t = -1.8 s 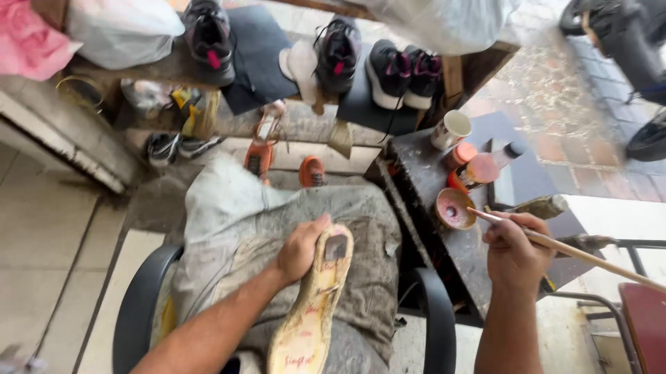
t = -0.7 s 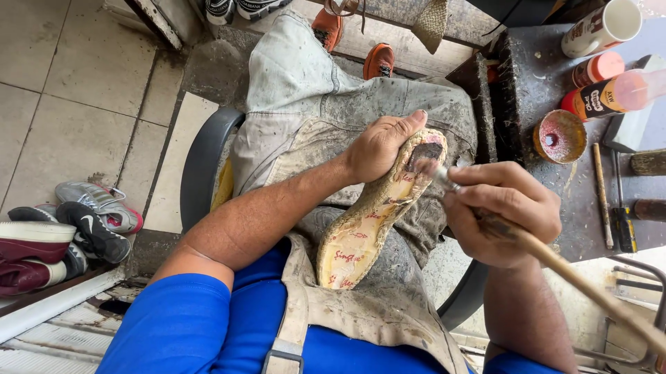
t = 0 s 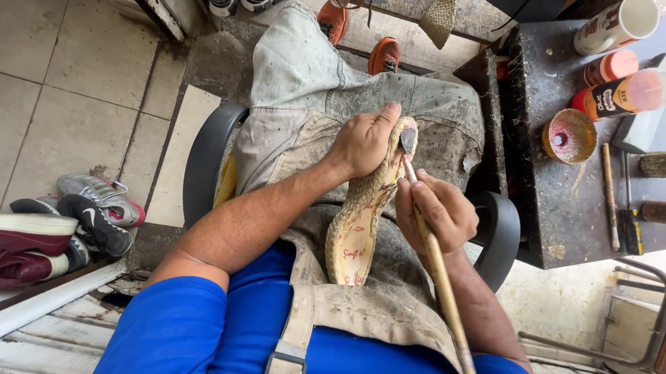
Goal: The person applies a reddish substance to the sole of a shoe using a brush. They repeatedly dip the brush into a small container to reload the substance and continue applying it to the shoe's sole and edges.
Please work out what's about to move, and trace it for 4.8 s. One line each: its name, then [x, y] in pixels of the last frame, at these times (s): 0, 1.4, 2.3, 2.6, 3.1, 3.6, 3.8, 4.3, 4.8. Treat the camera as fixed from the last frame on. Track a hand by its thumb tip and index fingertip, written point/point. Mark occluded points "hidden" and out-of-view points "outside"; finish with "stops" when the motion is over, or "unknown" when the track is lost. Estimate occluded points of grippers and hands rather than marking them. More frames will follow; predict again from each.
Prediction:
woven wedge shoe sole: [369, 208] [378, 208] [385, 214] [385, 210] [382, 206] [382, 210] [381, 212] [378, 193] [370, 149]
long wooden-handled brush: [437, 265] [567, 234] [576, 202] [549, 204] [543, 210] [580, 186] [575, 182] outside outside
left hand: [395, 102]/[394, 144] [404, 114]/[400, 148] [424, 118]/[411, 158] [423, 114]/[399, 145] [419, 111]/[418, 141] [421, 116]/[417, 149] [422, 119]/[420, 149] [398, 79]/[425, 120] [383, 39]/[394, 73]
right hand: [404, 182]/[410, 188] [469, 180]/[479, 181] [474, 181]/[482, 187] [459, 183]/[475, 188] [446, 191]/[463, 195] [483, 161]/[504, 173] [462, 163]/[480, 180] [624, 160]/[641, 157] [595, 138]/[606, 134]

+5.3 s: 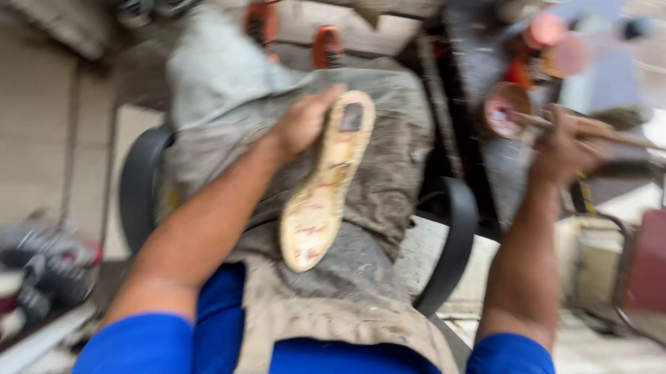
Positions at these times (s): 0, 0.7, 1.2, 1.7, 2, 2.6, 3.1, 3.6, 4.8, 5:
long wooden-handled brush: [593, 132] [451, 205] [447, 177] [427, 262] [426, 262] [449, 206] [497, 178] [493, 208] [502, 218] [624, 163]
left hand: [338, 88]/[352, 113] [343, 90]/[346, 127] [339, 93]/[348, 137] [329, 90]/[338, 132] [331, 93]/[331, 133] [342, 99]/[357, 125] [355, 92]/[364, 124] [345, 91]/[357, 123] [334, 107]/[353, 97] [330, 129]/[368, 148]
right hand: [560, 103]/[568, 127] [347, 180]/[357, 181] [354, 157]/[371, 157] [309, 229]/[313, 232] [311, 223]/[317, 229] [344, 169]/[355, 177] [389, 130]/[403, 138] [360, 185]/[371, 195] [419, 213]/[426, 198] [554, 146]/[565, 142]

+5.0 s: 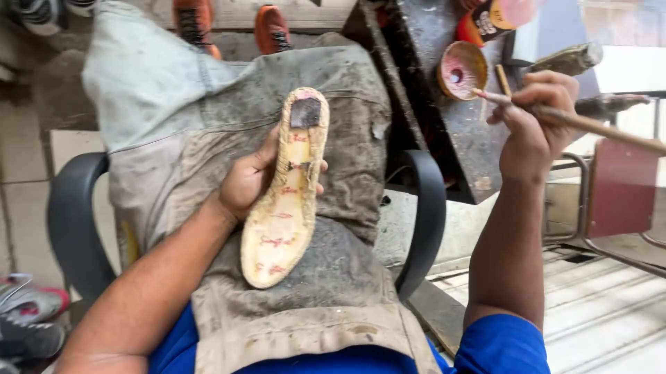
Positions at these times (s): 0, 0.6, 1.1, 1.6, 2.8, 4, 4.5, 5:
woven wedge shoe sole: [289, 189] [321, 166] [316, 168] [320, 163] [320, 163] [317, 152] [317, 158] [320, 162]
long wooden-handled brush: [572, 121] [566, 64] [583, 86] [443, 187] [430, 226] [392, 213] [408, 230] [440, 182]
left hand: [274, 134]/[320, 146] [306, 148]/[321, 134] [298, 150]/[314, 133] [288, 144]/[321, 139] [290, 138]/[317, 136] [276, 132]/[317, 129] [282, 135]/[311, 134] [286, 133]/[316, 133]
right hand: [504, 113]/[514, 107] [481, 73]/[489, 71] [517, 69]/[525, 70] [427, 186]/[402, 181] [342, 155]/[349, 158] [287, 212]/[292, 212] [320, 163]/[325, 175] [343, 152]/[349, 158]

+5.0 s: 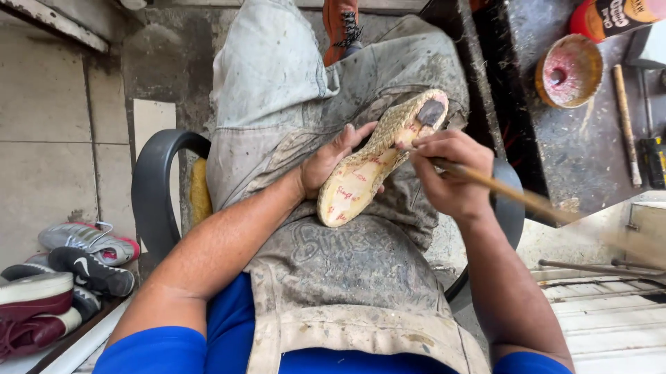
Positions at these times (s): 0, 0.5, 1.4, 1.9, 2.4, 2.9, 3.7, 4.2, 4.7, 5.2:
woven wedge shoe sole: [382, 157] [377, 160] [385, 150] [380, 159] [375, 163] [373, 145] [380, 140] [355, 179] [344, 245] [346, 266]
long wooden-handled brush: [526, 199] [564, 140] [462, 220] [630, 165] outside outside [465, 162] [497, 182] [560, 360] [581, 278]
left hand: [352, 124]/[380, 124] [353, 127]/[378, 125] [341, 128]/[371, 124] [347, 120]/[388, 128] [319, 146]/[346, 143] [341, 205]/[325, 116] [346, 189]/[331, 112] [337, 221]/[357, 120] [315, 126]/[372, 151] [310, 142]/[417, 142]
right hand: [411, 150]/[417, 158] [437, 116]/[449, 116] [344, 200]/[351, 203] [549, 127]/[538, 152] [584, 67]/[591, 66] [628, 52]/[652, 55] [346, 151]/[362, 137] [350, 166]/[361, 154] [348, 259]/[352, 264] [390, 200]/[400, 224]

